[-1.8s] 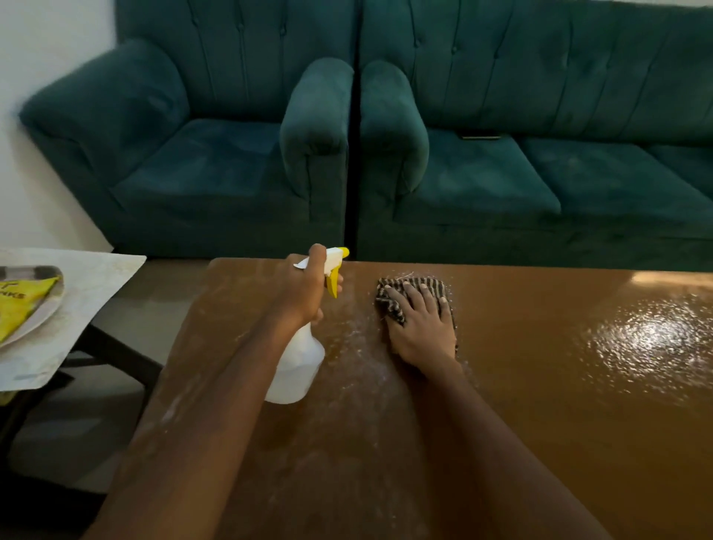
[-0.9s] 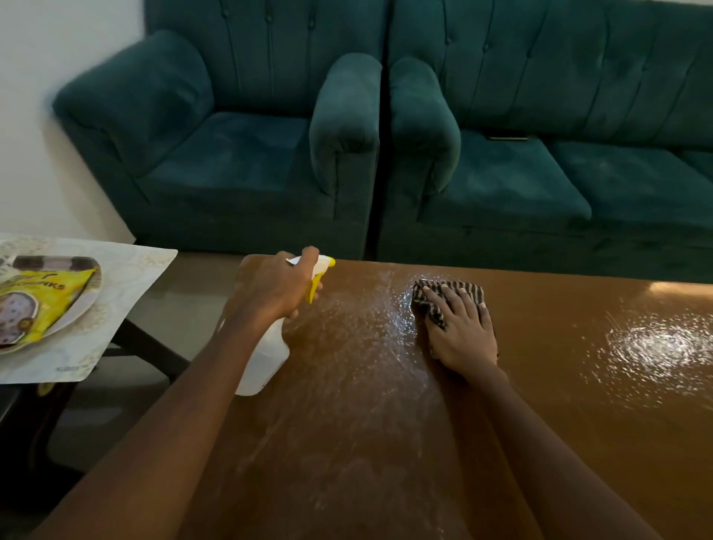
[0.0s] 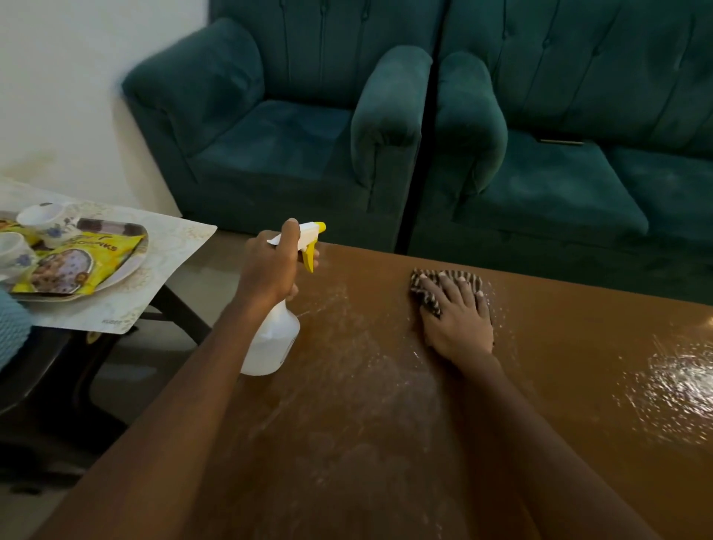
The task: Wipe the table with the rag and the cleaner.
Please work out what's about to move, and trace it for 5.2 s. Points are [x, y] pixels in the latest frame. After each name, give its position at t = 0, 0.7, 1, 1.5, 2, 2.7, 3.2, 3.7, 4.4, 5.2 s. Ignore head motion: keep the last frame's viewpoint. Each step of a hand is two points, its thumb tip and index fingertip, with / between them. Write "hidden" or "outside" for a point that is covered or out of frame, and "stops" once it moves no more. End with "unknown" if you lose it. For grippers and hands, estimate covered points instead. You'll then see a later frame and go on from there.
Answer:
white spray bottle with yellow trigger: [278, 312] [278, 314] [235, 307] [196, 318] [158, 331] [173, 330] [243, 354] [264, 352] [290, 445] [221, 421]
black-and-white checked rag: [446, 293] [392, 285] [393, 280] [352, 258] [277, 280] [292, 276] [457, 308] [460, 325] [507, 370] [386, 419]
left hand: [290, 219]/[301, 243] [300, 221]/[310, 250] [275, 222]/[278, 249] [222, 228]/[223, 249] [161, 232]/[189, 259] [179, 226]/[202, 248] [298, 259]/[301, 282] [348, 286]/[338, 304] [403, 378]/[380, 395] [235, 303]/[274, 332]
right hand: [423, 305]/[428, 276] [363, 295]/[372, 266] [365, 289]/[376, 261] [325, 256]/[339, 234] [268, 302]/[261, 277] [283, 296]/[276, 269] [433, 320]/[441, 290] [441, 335]/[448, 305] [474, 378]/[485, 345] [364, 455]/[371, 395]

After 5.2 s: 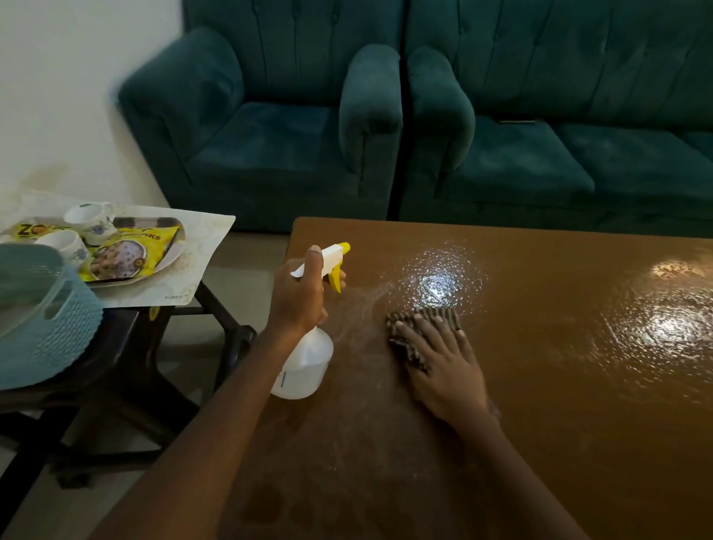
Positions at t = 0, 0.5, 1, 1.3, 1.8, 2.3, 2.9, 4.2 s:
white spray bottle with yellow trigger: [309, 337] [303, 346] [232, 356] [207, 371] [172, 368] [161, 380] [233, 360] [353, 381]
black-and-white checked rag: [422, 333] [400, 305] [437, 301] [387, 283] [327, 308] [280, 303] [367, 325] [517, 356]
left hand: [309, 248]/[337, 270] [303, 254]/[331, 281] [290, 277]/[282, 291] [242, 281]/[248, 302] [179, 273]/[196, 296] [169, 284]/[185, 308] [253, 263]/[272, 289] [391, 282]/[406, 315]
right hand: [412, 358]/[406, 321] [375, 321]/[378, 292] [410, 310]/[421, 284] [358, 288]/[370, 264] [313, 329]/[310, 299] [269, 328]/[259, 309] [361, 355]/[350, 321] [500, 378]/[496, 338]

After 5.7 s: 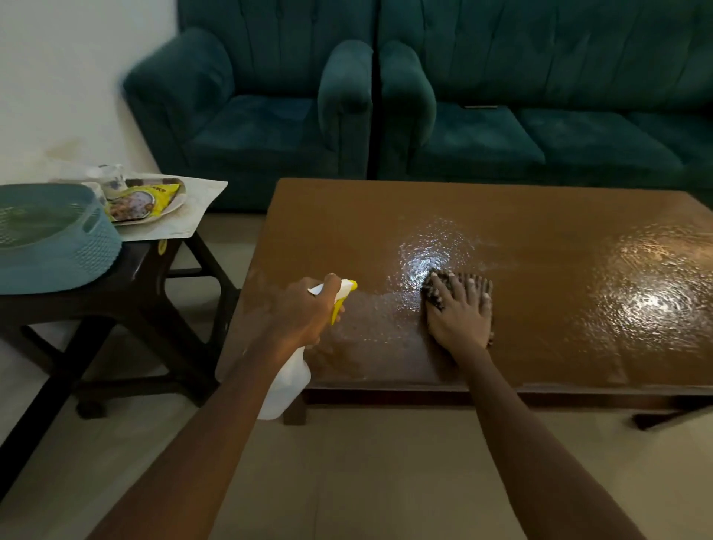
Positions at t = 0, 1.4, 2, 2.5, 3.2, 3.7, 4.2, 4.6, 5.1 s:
white spray bottle with yellow trigger: [293, 362] [356, 379] [258, 385] [206, 386] [183, 400] [151, 388] [147, 373] [99, 386] [119, 390]
black-and-white checked rag: [457, 294] [541, 341] [442, 324] [330, 309] [376, 294] [301, 289] [331, 298] [255, 275] [255, 360]
left hand: [331, 271]/[332, 290] [404, 292]/[407, 323] [319, 299]/[313, 316] [233, 287]/[247, 313] [223, 303]/[235, 328] [171, 291]/[182, 316] [165, 282]/[177, 306] [116, 290]/[133, 311] [135, 292]/[151, 317]
right hand: [429, 299]/[436, 273] [515, 347]/[519, 322] [419, 336]/[423, 305] [309, 330]/[308, 301] [350, 304]/[357, 277] [275, 305]/[278, 278] [318, 316]/[315, 288] [238, 298]/[232, 282] [261, 398]/[234, 369]

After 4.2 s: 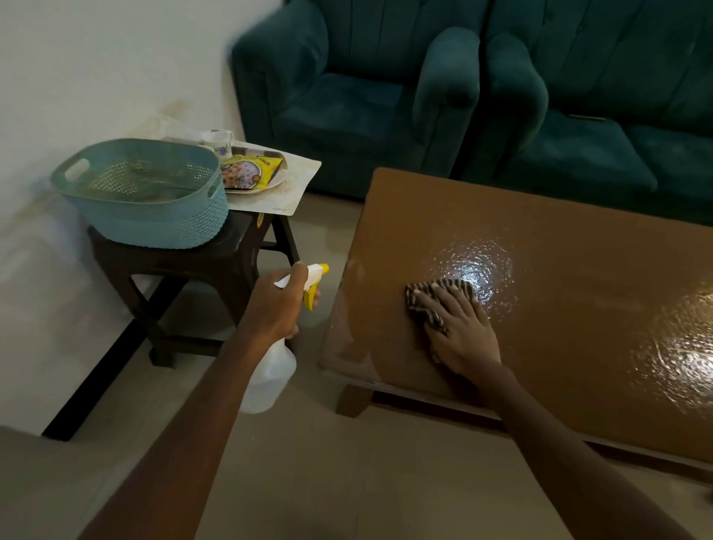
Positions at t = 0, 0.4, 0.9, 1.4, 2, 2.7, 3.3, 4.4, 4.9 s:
white spray bottle with yellow trigger: [276, 351] [238, 356] [254, 362] [246, 359] [300, 342] [335, 332] [361, 304] [362, 296] [358, 305]
black-and-white checked rag: [440, 304] [362, 265] [362, 351] [355, 325] [477, 343] [480, 340] [432, 317] [434, 317] [423, 329]
left hand: [300, 262]/[310, 289] [257, 263]/[271, 287] [275, 268]/[289, 297] [260, 267]/[269, 286] [323, 250]/[333, 278] [361, 239]/[374, 264] [373, 226]/[396, 247] [360, 236]/[374, 249] [372, 273]/[338, 242]
right hand: [427, 320]/[421, 289] [341, 285]/[333, 267] [364, 394]/[340, 359] [326, 358]/[318, 318] [470, 373]/[466, 334] [475, 369]/[467, 329] [408, 333]/[414, 295] [408, 330]/[415, 295] [423, 325]/[430, 289]

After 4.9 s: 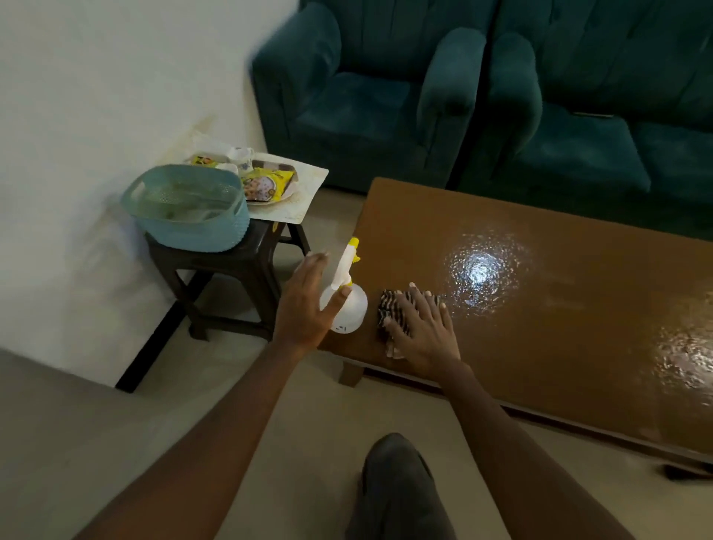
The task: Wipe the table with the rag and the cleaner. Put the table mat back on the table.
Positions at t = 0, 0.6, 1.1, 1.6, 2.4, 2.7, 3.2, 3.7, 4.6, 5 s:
black-and-white checked rag: [401, 318] [407, 342] stops
tray with cups and yellow snack packets: [243, 179] [243, 179] [243, 179] [243, 179] [243, 179] [243, 179] [243, 179] [236, 180] [341, 174] [391, 211]
left hand: [344, 282]/[325, 256] [305, 109]/[271, 88] outside outside outside [157, 38]/[155, 43] [202, 140]/[192, 143] [205, 158]/[191, 153] [309, 148]/[294, 138] [359, 191]/[340, 180]
right hand: [388, 318]/[398, 290] [364, 170]/[371, 145] [220, 71]/[236, 43] outside [191, 21]/[207, 11] [230, 71]/[243, 63] [263, 148]/[273, 143] [273, 163]/[290, 161] [382, 164]/[400, 169] [436, 202]/[450, 206]

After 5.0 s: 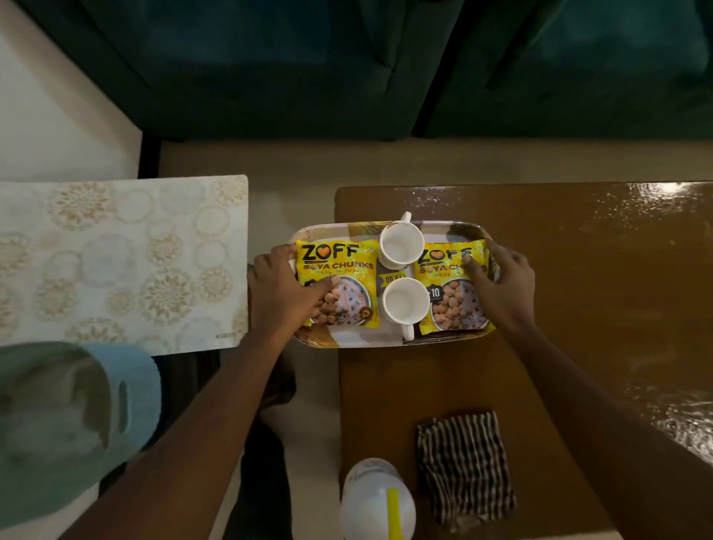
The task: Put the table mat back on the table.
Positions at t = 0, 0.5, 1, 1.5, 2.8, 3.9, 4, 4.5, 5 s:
white table mat with gold floral pattern: [106, 267] [106, 267] [106, 267] [102, 269] [562, 347] outside outside [677, 336] [669, 320]
left hand: [336, 276]/[292, 248] [339, 275]/[300, 252] [245, 265]/[227, 235] [146, 268]/[131, 237] [615, 484]/[529, 367] outside outside [686, 366]/[654, 323] [670, 345]/[643, 303]
right hand: [466, 258]/[482, 245] [481, 260]/[497, 240] [327, 250]/[335, 218] [224, 272]/[244, 260] outside outside outside outside outside

